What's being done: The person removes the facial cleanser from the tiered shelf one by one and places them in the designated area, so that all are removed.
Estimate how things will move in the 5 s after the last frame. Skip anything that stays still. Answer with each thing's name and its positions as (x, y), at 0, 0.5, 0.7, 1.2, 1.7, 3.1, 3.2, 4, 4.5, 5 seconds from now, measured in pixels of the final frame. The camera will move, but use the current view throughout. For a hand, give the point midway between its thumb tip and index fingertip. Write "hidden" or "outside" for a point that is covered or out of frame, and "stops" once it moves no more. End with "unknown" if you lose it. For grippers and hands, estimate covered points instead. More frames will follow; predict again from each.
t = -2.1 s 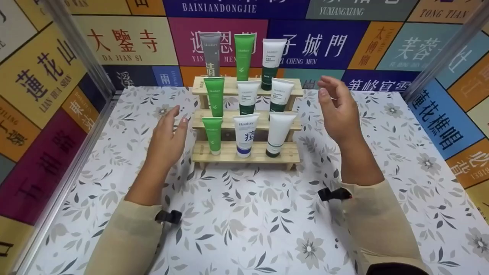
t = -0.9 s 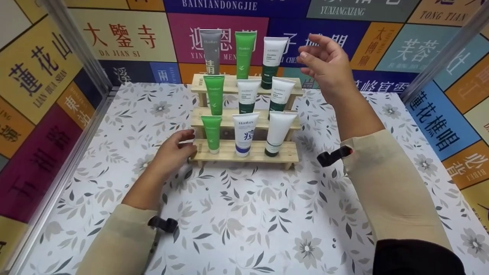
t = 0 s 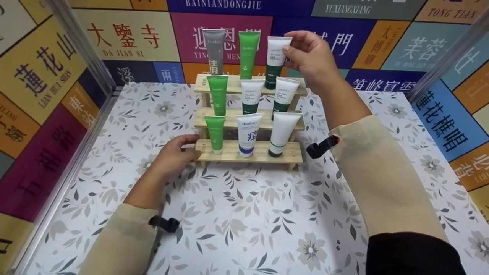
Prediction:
white and dark green cleanser tube: (275, 62) (294, 60) (306, 61) (330, 70) (326, 104) (315, 131) stops
right hand: (290, 40) (309, 40) (323, 39) (349, 47) (341, 83) (325, 112) (325, 112) (329, 114) (330, 115) (332, 116)

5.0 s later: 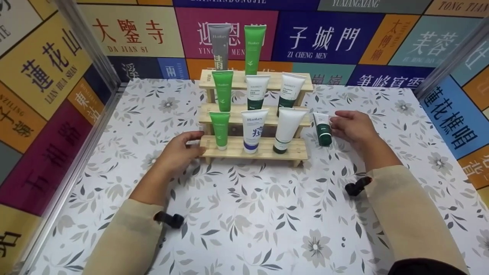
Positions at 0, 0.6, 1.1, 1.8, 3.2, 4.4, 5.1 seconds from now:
bright green cleanser tube: (253, 50) (253, 50) (253, 50) (253, 50) (257, 51) (341, 60) (352, 104)
right hand: (338, 113) (342, 84) (334, 66) (303, 36) (267, 33) (358, 40) (364, 85)

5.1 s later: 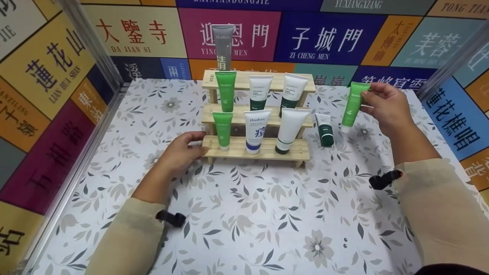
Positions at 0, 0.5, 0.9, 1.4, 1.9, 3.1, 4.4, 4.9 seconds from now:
bright green cleanser tube: (354, 105) (348, 123) (345, 124) (340, 126) (338, 128) stops
right hand: (366, 86) (359, 101) (355, 103) (349, 107) (347, 109) (348, 112) (337, 67) (307, 43)

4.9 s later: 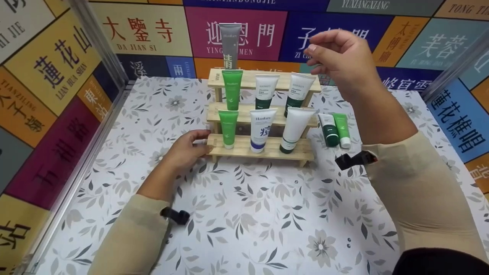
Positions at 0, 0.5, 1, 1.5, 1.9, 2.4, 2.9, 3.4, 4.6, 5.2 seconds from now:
gray cleanser tube: (230, 50) (230, 50) (230, 50) (230, 50) (241, 45) (291, 32) (350, 54) (368, 87) (361, 128) (355, 130)
right hand: (314, 43) (273, 21) (249, 15) (241, 28) (255, 22) (313, 5) (373, 31) (390, 65) (372, 106) (363, 109)

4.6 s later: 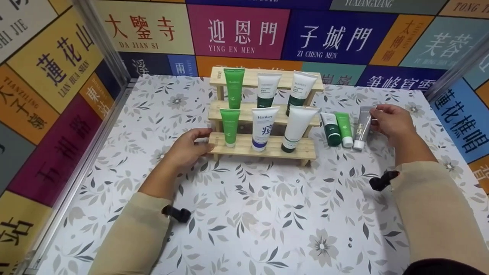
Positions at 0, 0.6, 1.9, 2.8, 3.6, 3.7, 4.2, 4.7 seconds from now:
white and dark green cleanser tube: (300, 92) (300, 92) (300, 92) (300, 92) (300, 92) (300, 92) (299, 92) (313, 91)
right hand: (374, 106) (366, 109) (368, 110) (356, 89) (327, 76) (325, 75) (315, 77) (331, 75)

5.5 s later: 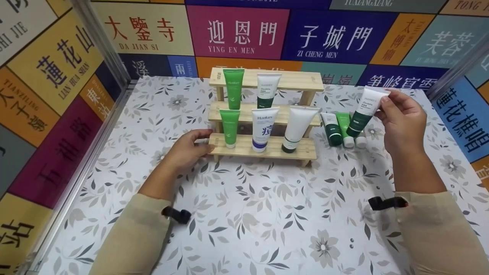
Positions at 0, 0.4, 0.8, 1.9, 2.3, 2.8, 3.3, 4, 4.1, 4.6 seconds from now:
white and dark green cleanser tube: (365, 111) (378, 120) (379, 124) (371, 129) (371, 130) (370, 134) (370, 134) (370, 134) (370, 134) hidden
right hand: (387, 91) (397, 98) (394, 102) (381, 111) (382, 115) (382, 114) (381, 100) (359, 84) (355, 83) (327, 76)

